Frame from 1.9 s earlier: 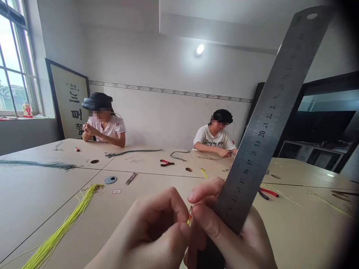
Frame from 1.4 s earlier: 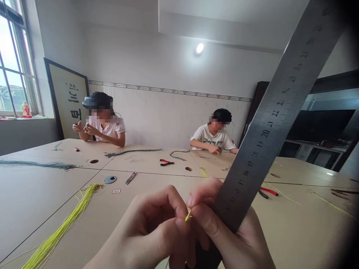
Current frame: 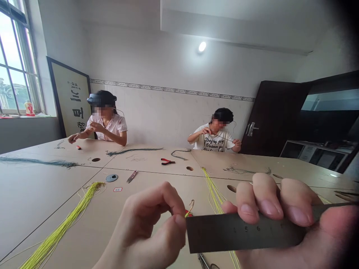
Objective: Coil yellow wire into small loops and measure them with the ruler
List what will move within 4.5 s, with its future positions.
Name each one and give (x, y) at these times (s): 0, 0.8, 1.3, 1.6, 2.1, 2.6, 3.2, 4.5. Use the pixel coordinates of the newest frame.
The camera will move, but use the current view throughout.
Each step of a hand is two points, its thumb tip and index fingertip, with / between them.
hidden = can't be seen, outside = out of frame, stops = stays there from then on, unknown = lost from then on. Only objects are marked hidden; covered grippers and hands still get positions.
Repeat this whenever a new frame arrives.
left hand: (178, 217)/(173, 233) (179, 224)/(171, 240) (178, 220)/(171, 233) (177, 223)/(169, 237) (178, 224)/(170, 236) (179, 223)/(171, 235) (179, 225)/(171, 237) (182, 224)/(169, 237)

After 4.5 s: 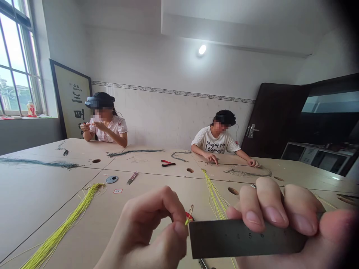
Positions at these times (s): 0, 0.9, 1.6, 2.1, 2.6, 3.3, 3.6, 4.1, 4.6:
left hand: (183, 228)/(170, 241) (178, 226)/(170, 239) (178, 230)/(170, 243) (175, 229)/(168, 243) (178, 226)/(170, 238) (177, 227)/(170, 242) (178, 225)/(171, 244) (178, 224)/(171, 241) (179, 227)/(173, 245)
right hand: outside/(305, 238) outside/(302, 240) (344, 211)/(302, 233) (346, 215)/(300, 234) (348, 213)/(301, 235) (346, 214)/(302, 236) outside/(305, 238) outside/(305, 238) outside/(305, 237)

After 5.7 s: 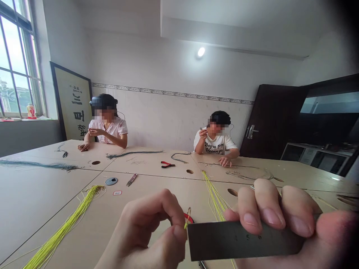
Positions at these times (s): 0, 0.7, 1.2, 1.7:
steel ruler: (266, 241) (219, 174) (185, 214) (153, 252)
yellow wire with hooked end: (187, 223) (175, 213) (171, 198) (167, 178)
left hand: (177, 230)/(167, 248) (168, 212)/(158, 234) (168, 196)/(160, 221) (159, 183)/(160, 197)
right hand: (349, 210)/(300, 237) (197, 170)/(199, 192) unknown

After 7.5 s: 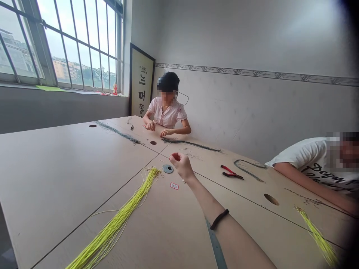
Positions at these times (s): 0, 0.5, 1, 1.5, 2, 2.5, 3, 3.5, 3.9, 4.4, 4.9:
yellow wire with hooked end: (170, 158) (204, 171) outside hidden hidden hidden hidden hidden hidden hidden hidden
right hand: (167, 155)/(168, 155) (206, 161)/(203, 163) outside unknown

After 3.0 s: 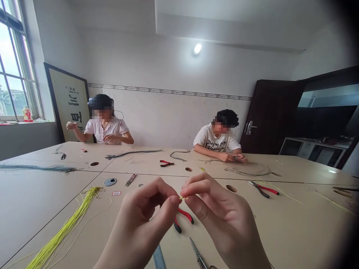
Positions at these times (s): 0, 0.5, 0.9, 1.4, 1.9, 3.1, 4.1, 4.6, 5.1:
yellow wire with hooked end: (182, 198) (185, 205) (187, 204) (184, 199) (165, 184) (165, 176) (172, 180) (173, 184) (169, 179)
red and black pliers: (181, 214) (181, 214) (181, 214) (181, 214) (175, 215) (185, 184) (190, 187) (184, 200) (189, 194)
left hand: (179, 193)/(177, 214) (173, 203)/(175, 221) (182, 201)/(180, 222) (183, 199)/(179, 220) (165, 184)/(160, 203) (164, 173)/(160, 190) (172, 179)/(168, 197) unknown
right hand: (187, 195)/(181, 202) (190, 198)/(185, 197) (192, 199)/(187, 206) (195, 199)/(190, 204) (175, 206)/(180, 205) (186, 186)/(183, 182) (188, 185)/(189, 187) (174, 221)/(179, 217) (172, 207)/(174, 211)

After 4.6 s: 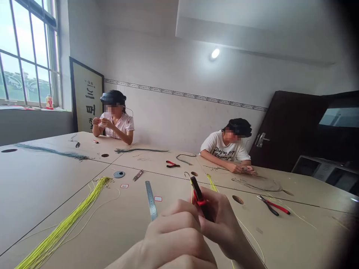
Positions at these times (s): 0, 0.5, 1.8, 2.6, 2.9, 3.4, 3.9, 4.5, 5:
yellow wire with hooked end: (191, 183) (192, 178) (200, 192) (190, 193) (193, 194) (197, 196) (197, 196) (194, 186) (194, 185)
red and black pliers: (200, 200) (205, 196) outside outside stops
right hand: (191, 218)/(196, 215) (188, 205)/(190, 209) outside (209, 185)/(182, 188) unknown

